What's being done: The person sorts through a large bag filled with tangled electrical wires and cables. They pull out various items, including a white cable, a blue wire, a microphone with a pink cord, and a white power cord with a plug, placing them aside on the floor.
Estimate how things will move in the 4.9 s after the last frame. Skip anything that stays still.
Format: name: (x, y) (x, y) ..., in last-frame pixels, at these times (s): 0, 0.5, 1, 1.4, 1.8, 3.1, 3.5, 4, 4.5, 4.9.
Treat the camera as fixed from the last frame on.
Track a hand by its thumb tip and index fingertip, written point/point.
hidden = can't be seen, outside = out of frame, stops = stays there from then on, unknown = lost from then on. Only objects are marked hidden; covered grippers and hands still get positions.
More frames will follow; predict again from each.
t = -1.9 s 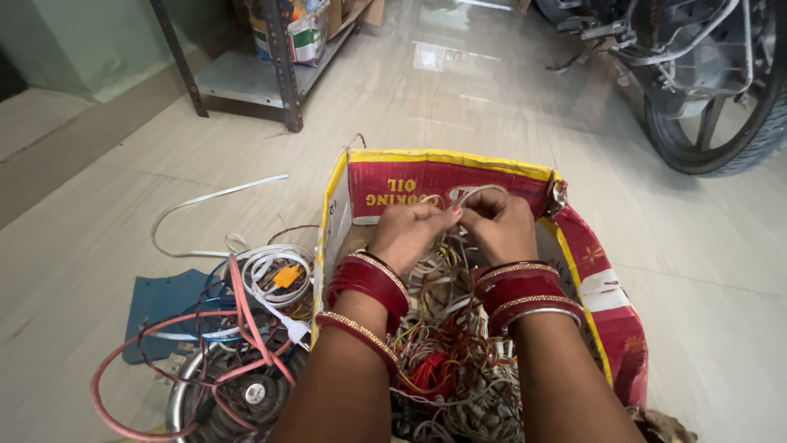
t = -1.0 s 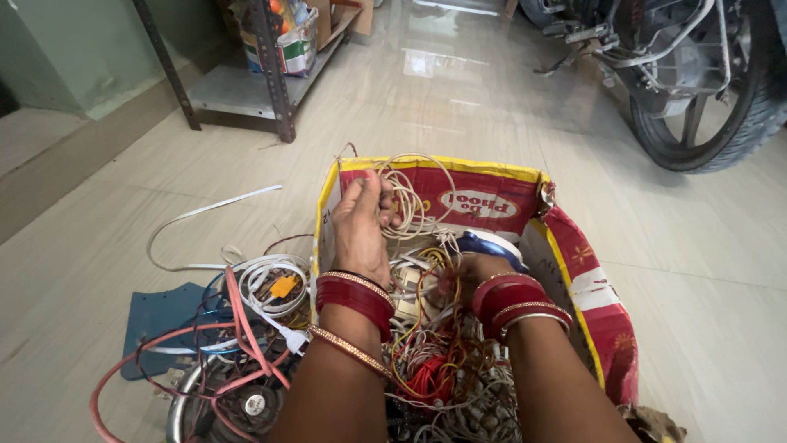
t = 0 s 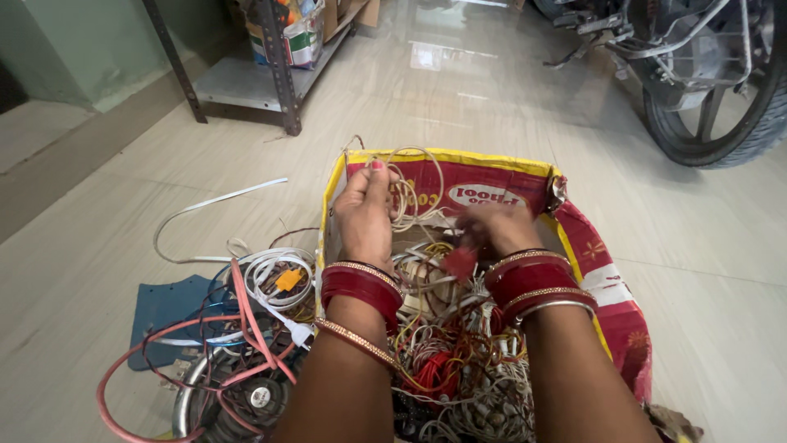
beige cord with red plug: (412, 199) (413, 198) (420, 206) (428, 231) (417, 259) (435, 266) (435, 248) (432, 260) (413, 235) (404, 219)
left hand: (379, 163)/(397, 180) (381, 161)/(399, 179) (392, 169)/(402, 182) (436, 222)/(420, 213) (442, 206)/(431, 238) (451, 247)/(426, 247) (445, 216)/(414, 224) (436, 215)/(414, 218) (380, 185)/(371, 202) (358, 163)/(364, 182)
right hand: (463, 216)/(454, 225) (440, 239)/(446, 221) (492, 187)/(477, 191) (462, 204)/(447, 191) (433, 221)/(425, 212) (450, 224)/(448, 230) (459, 218)/(460, 229) (446, 238)/(454, 233) (461, 266)/(480, 287) (473, 288)/(483, 261)

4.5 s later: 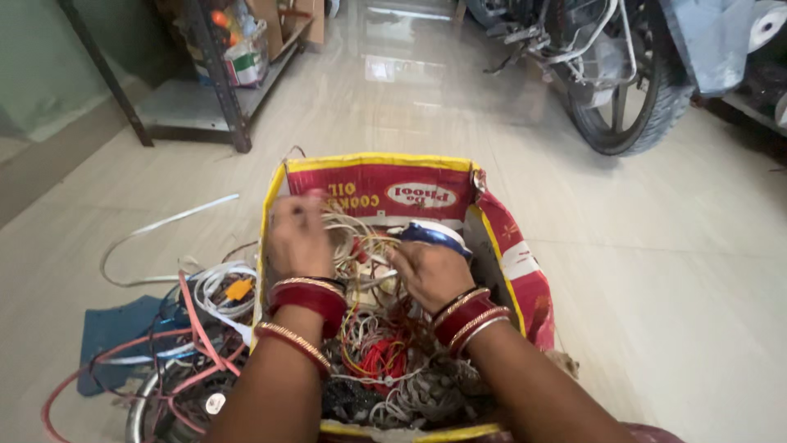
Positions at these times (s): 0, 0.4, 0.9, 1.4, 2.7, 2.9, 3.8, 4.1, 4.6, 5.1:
beige cord with red plug: (344, 236) (330, 222) (316, 55) (382, 239) (214, 232) (231, 227) (244, 231) stops
red and yellow twisted wire: (375, 302) (375, 302) (391, 307) (407, 284) (416, 313) (411, 316) (419, 290) (414, 278) (353, 237) (359, 229)
left hand: (312, 194)/(306, 210) (285, 176)/(294, 193) outside (383, 227)/(380, 209) (157, 231)/(175, 240) (206, 212)/(191, 222) (421, 327)/(403, 285) (413, 301)/(399, 281) (342, 207)/(342, 217) (318, 215)/(317, 224)
right hand: (391, 260)/(411, 278) (406, 280)/(413, 255) (382, 318)/(379, 286) (387, 278)/(389, 226) (409, 291)/(421, 282) (411, 282)/(416, 269) (414, 262)/(411, 253) (426, 232)/(430, 218) (379, 232)/(374, 246) (426, 212)/(410, 217)

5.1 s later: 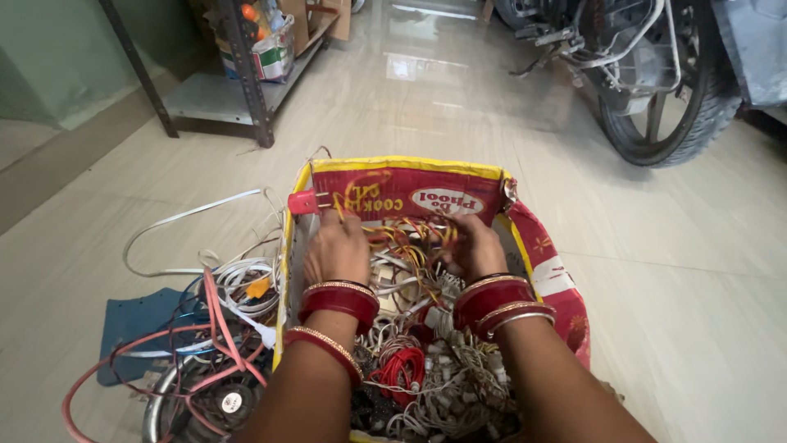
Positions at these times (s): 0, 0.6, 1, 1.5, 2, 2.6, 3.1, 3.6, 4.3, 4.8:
red and yellow twisted wire: (396, 234) (406, 238) (386, 225) (378, 234) (385, 240) (388, 240) (393, 241) (425, 267) (434, 271) (435, 297)
left hand: (349, 215)/(347, 224) (418, 249)/(419, 236) (377, 211)/(372, 206) (395, 233)/(383, 241) (360, 201)/(358, 206) (375, 200)/(386, 199) (379, 201)/(393, 226) (440, 303)/(424, 278) (432, 337)/(436, 301) (442, 337)/(432, 315)
right hand: (459, 216)/(442, 221) (426, 241)/(424, 227) (421, 251)/(417, 253) (453, 218)/(458, 251) (531, 220)/(535, 218) (411, 251)/(409, 260) (417, 241)/(414, 268) (459, 202)/(443, 231) (477, 201)/(444, 217) (473, 196)/(442, 210)

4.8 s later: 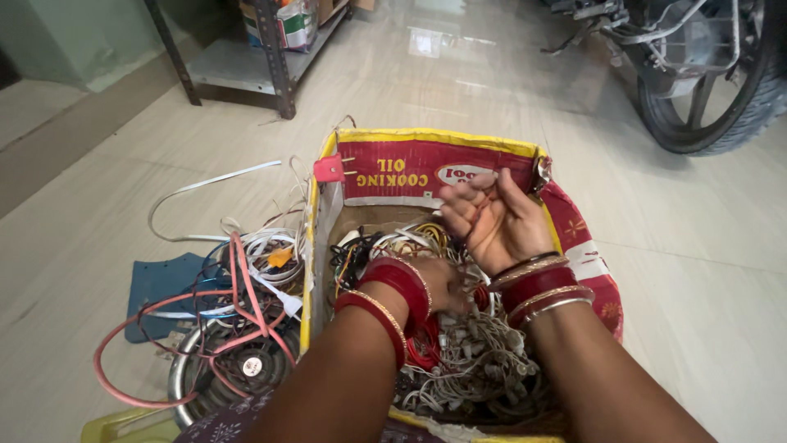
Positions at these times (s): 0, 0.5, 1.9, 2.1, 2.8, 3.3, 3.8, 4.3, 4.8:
red and yellow twisted wire: (460, 273) (422, 202) (439, 207) (463, 210) (376, 173) (411, 182) (379, 153) (378, 156) (482, 204)
left hand: (466, 314)/(455, 292) (405, 164)/(413, 172) (440, 194)/(432, 201) (480, 256)/(462, 210) (403, 164)/(400, 187) (422, 175)/(410, 202) (381, 147)/(369, 139) (388, 159)/(378, 146) (471, 265)/(458, 247)
right hand: (509, 167)/(476, 181) (421, 230)/(417, 224) (471, 184)/(459, 202) (501, 170)/(494, 198) (430, 216)/(428, 247) (490, 184)/(481, 203) (513, 181)/(502, 194) (441, 224)/(452, 250) (487, 174)/(462, 207)

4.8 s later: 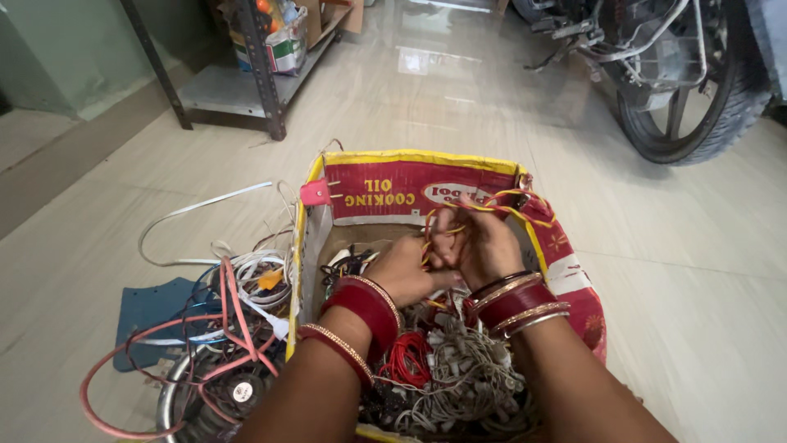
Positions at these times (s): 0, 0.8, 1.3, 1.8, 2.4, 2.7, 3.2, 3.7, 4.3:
red and yellow twisted wire: (465, 224) (355, 179) (427, 216) (413, 192) (371, 129) (253, 85) (83, 102) (75, 165) (223, 305)
left hand: (457, 284)/(445, 266) (355, 188)/(344, 180) (450, 245)/(439, 228) (439, 175)/(430, 198) (344, 36)/(359, 94) (209, 22)/(215, 63) (65, 94)/(85, 99) (116, 200)/(102, 183) (174, 193)/(131, 178)
right hand: (468, 196)/(445, 228) (432, 238)/(417, 220) (459, 226)/(458, 196) (461, 211)/(451, 177) (385, 245)/(382, 205) (335, 150)/(342, 135) (126, 65)/(104, 45) (83, 189)/(96, 165) (144, 209)/(137, 149)

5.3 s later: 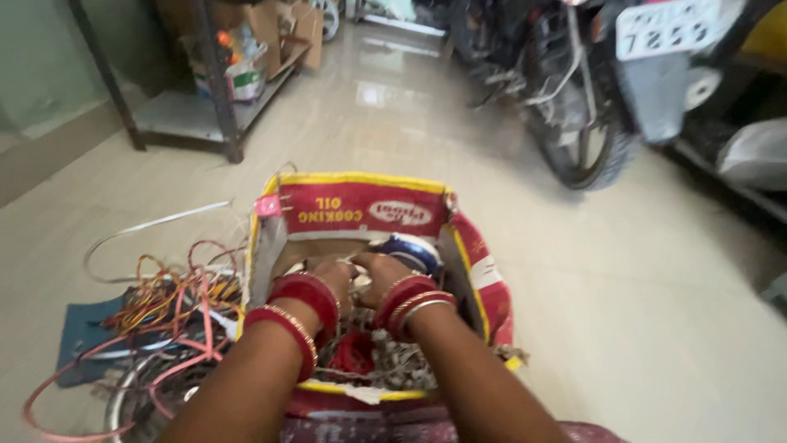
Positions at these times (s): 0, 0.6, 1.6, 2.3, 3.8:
coil of red wire: (354, 353) (354, 353) (367, 365) (350, 261) (148, 321)
left hand: (342, 314)/(351, 278) (336, 321)/(336, 309) (358, 362)/(358, 348) (342, 251)/(336, 230) (364, 277)/(369, 267)
right hand: (361, 296)/(353, 260) (380, 344)/(376, 335) (378, 347)/(382, 338) (360, 252)/(359, 252) (359, 263)/(371, 274)

